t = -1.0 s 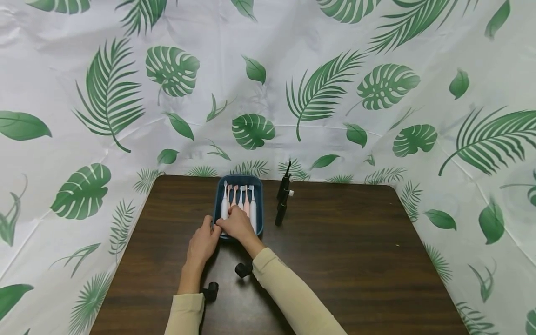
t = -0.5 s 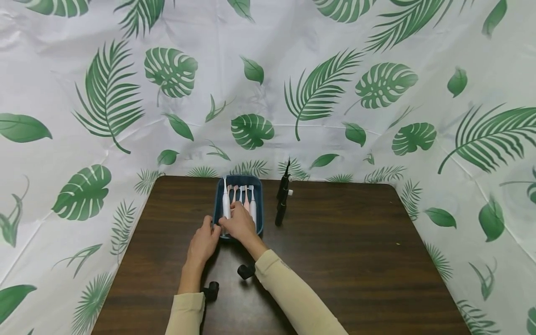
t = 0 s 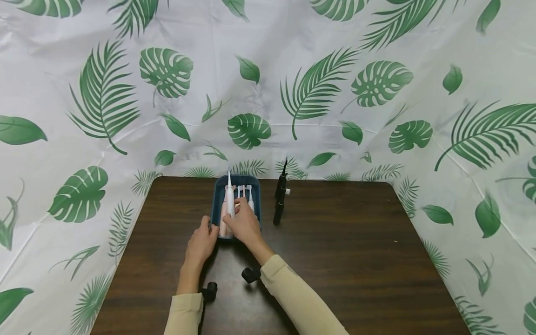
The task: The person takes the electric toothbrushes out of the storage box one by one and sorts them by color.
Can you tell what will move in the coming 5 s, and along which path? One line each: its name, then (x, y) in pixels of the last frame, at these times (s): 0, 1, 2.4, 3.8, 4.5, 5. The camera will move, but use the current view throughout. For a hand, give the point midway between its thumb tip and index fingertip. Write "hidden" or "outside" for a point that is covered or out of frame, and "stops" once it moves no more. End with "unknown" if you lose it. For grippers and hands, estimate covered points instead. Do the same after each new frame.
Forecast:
white electric toothbrush: (230, 200) (244, 204) (299, 209) (300, 182) stops
right hand: (233, 209) (247, 214) (299, 219) (300, 191) stops

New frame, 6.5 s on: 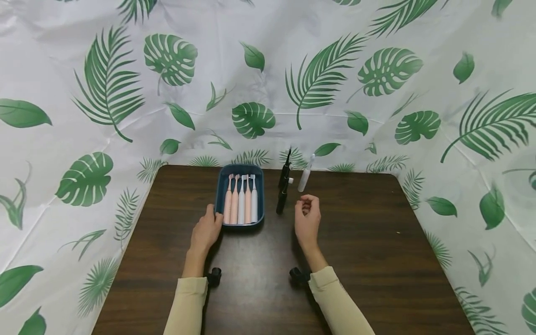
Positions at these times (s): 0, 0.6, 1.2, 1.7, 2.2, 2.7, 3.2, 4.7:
white electric toothbrush: (254, 201) (254, 201) (254, 201) (251, 195) (245, 193) (245, 189) (247, 188) (286, 208)
right hand: (302, 200) (261, 202) (248, 195) (252, 196) (251, 197) (251, 192) (251, 191) (287, 211)

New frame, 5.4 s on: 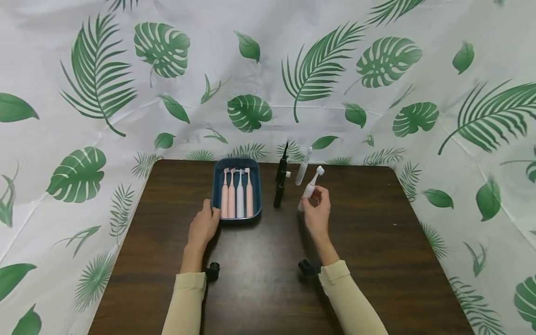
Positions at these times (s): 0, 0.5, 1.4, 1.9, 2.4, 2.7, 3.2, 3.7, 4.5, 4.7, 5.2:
white electric toothbrush: (309, 191) (308, 183) stops
right hand: (311, 193) (310, 186) (309, 182) (308, 183) (309, 191) (299, 201) (269, 209) (250, 192) (244, 199) stops

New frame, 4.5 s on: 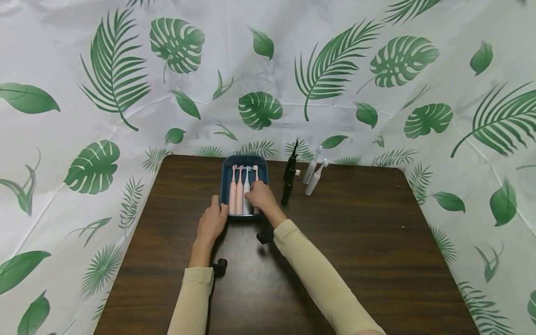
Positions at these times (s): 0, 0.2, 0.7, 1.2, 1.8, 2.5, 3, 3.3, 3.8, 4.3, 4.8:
white electric toothbrush: (247, 193) (245, 193) (245, 192) (245, 191) (244, 188) (245, 183) (245, 178) (249, 176) (249, 179) (261, 182) (280, 190)
right hand: (252, 196) (250, 196) (248, 196) (247, 195) (248, 192) (249, 186) (250, 180) (253, 180) (254, 182) (263, 186) (282, 194)

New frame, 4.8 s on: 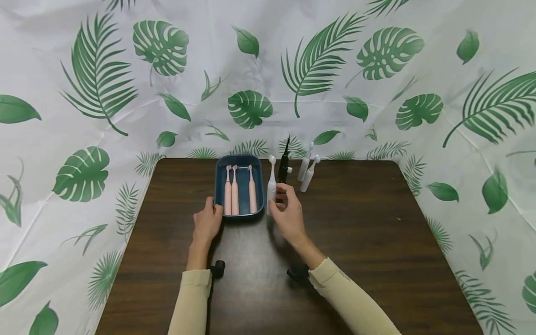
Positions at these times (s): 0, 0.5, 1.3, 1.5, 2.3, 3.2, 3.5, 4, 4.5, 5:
white electric toothbrush: (271, 188) (292, 191) (311, 187) stops
right hand: (274, 193) (294, 196) (312, 191) (312, 192) (311, 192) (313, 205) (298, 211) (267, 201) (245, 196) (246, 200)

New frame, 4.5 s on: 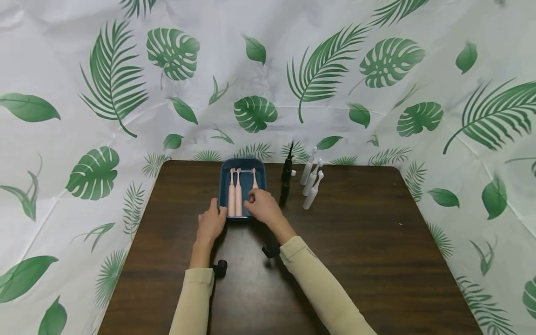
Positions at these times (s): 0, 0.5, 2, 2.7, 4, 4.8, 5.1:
pink electric toothbrush: (255, 192) (255, 190) (249, 185) (252, 182) (294, 208) (328, 202) (338, 189)
right hand: (250, 198) (250, 202) (253, 197) (255, 194) (296, 218) (328, 208) (336, 194)

